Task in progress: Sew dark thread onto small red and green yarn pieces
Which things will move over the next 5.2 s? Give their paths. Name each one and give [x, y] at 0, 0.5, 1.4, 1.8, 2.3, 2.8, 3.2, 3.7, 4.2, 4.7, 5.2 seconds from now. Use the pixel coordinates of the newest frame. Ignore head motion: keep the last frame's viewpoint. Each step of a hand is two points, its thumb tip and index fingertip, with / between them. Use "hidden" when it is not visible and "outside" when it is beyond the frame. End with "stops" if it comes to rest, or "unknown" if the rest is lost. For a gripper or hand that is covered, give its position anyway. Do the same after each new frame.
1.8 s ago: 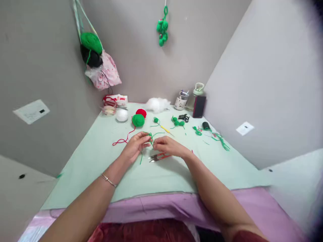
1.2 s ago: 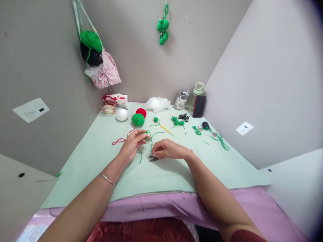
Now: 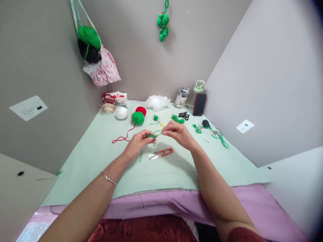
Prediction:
small green and red crocheted piece: [151, 136] [152, 137] [154, 141] [154, 139] [152, 139] [154, 140] [156, 140] stops
needle threaded with green yarn: [161, 132] [160, 136] [160, 139] [158, 137] [153, 136] [176, 117] [162, 134] [161, 136] [160, 138] stops
left hand: [154, 138]/[155, 136] [154, 139]/[156, 137] [157, 141]/[159, 141] [156, 140]/[157, 139] [155, 141]/[153, 140] [156, 142]/[155, 140] [157, 140]/[158, 140] stops
right hand: [163, 133]/[163, 134] [161, 135]/[161, 137] [161, 138]/[161, 140] [160, 137]/[159, 138] [155, 137]/[154, 138] [183, 114]/[182, 116] [164, 134]/[162, 136] [164, 135]/[162, 139] [161, 137]/[159, 140] [163, 136]/[162, 139] [161, 138]/[159, 140]

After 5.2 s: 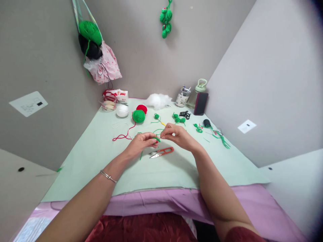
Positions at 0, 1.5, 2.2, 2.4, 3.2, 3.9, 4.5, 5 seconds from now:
small green and red crocheted piece: [157, 139] [152, 138] [156, 137] [157, 138] [157, 139] [156, 139] [153, 140] [150, 133]
needle threaded with green yarn: [160, 137] [157, 130] [165, 130] [163, 133] [161, 136] [155, 134] [163, 128] [162, 123]
left hand: [157, 140]/[160, 139] [155, 139]/[153, 138] [156, 138]/[158, 136] [156, 138]/[158, 137] [157, 139]/[159, 138] [156, 137]/[154, 136] [155, 141]/[152, 138] [151, 132]/[148, 132]
right hand: [161, 136]/[160, 139] [161, 130]/[159, 131] [166, 130]/[165, 132] [165, 133]/[163, 135] [162, 135]/[161, 137] [157, 137]/[153, 137] [175, 118]/[173, 122] [164, 127]/[163, 124]

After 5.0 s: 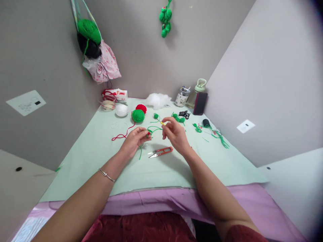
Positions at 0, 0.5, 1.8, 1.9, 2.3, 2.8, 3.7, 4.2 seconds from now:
small green and red crocheted piece: [149, 133] [151, 134] [154, 136] stops
needle threaded with green yarn: [161, 122] [153, 133] [160, 126] [161, 125] [183, 117] [162, 128] [160, 130] [160, 130]
left hand: [150, 131]/[148, 131] [151, 132]/[148, 134] [155, 137]/[154, 135] [155, 136]/[155, 134] [156, 139]/[154, 136] [155, 136]/[156, 134] stops
right hand: [164, 126]/[162, 124] [154, 133]/[154, 135] [163, 127]/[160, 130] [164, 125]/[161, 129] [184, 114]/[185, 112] [165, 128]/[164, 130] [162, 130]/[161, 133] [162, 130]/[162, 132]

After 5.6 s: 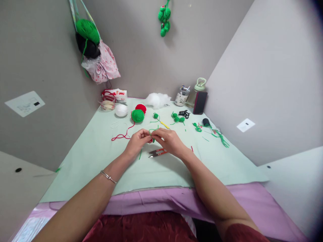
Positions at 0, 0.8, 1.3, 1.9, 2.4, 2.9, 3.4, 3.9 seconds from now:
needle threaded with green yarn: [152, 135] [175, 118] [159, 132] [158, 132] [156, 132] [157, 132] [155, 131] [152, 136]
right hand: [153, 137]/[151, 139] [176, 117]/[175, 119] [161, 130]/[159, 132] [160, 131]/[158, 134] [159, 132]/[156, 134] [161, 132]/[157, 133] [158, 133]/[156, 133] [153, 137]/[151, 139]

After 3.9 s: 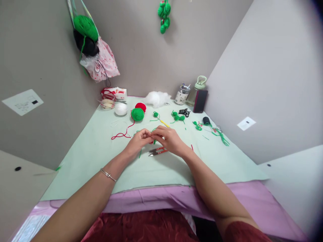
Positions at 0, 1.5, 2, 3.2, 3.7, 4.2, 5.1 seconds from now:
needle threaded with green yarn: [151, 134] [158, 132] [158, 131] [155, 132] [153, 129] [152, 134] [170, 119]
right hand: [153, 135]/[151, 138] [160, 131]/[158, 133] [160, 132]/[159, 135] [156, 131]/[155, 135] [155, 134]/[152, 129] [152, 134]/[152, 137] [173, 114]/[173, 119]

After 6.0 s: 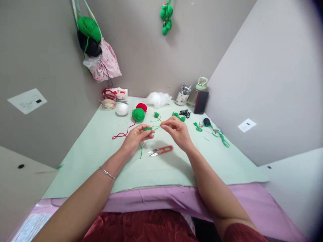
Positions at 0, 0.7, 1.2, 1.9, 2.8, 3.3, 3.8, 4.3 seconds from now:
small green and red crocheted piece: [148, 129] [148, 133] [150, 134] [149, 132] [153, 136] [157, 143] stops
needle threaded with green yarn: [160, 125] [157, 133] [155, 134] [154, 132] [153, 133] [157, 131] [153, 132] [171, 119]
left hand: [152, 130]/[151, 128] [152, 134]/[152, 132] [155, 137]/[154, 134] [153, 133]/[152, 131] [157, 138]/[156, 138] [161, 145]/[160, 147] [162, 150]/[160, 151] [163, 147]/[163, 148]
right hand: [162, 125]/[161, 127] [160, 133]/[157, 136] [155, 134]/[156, 136] [158, 133]/[154, 133] [154, 133]/[153, 135] [159, 126]/[157, 132] [152, 129]/[155, 133] [172, 115]/[173, 119]

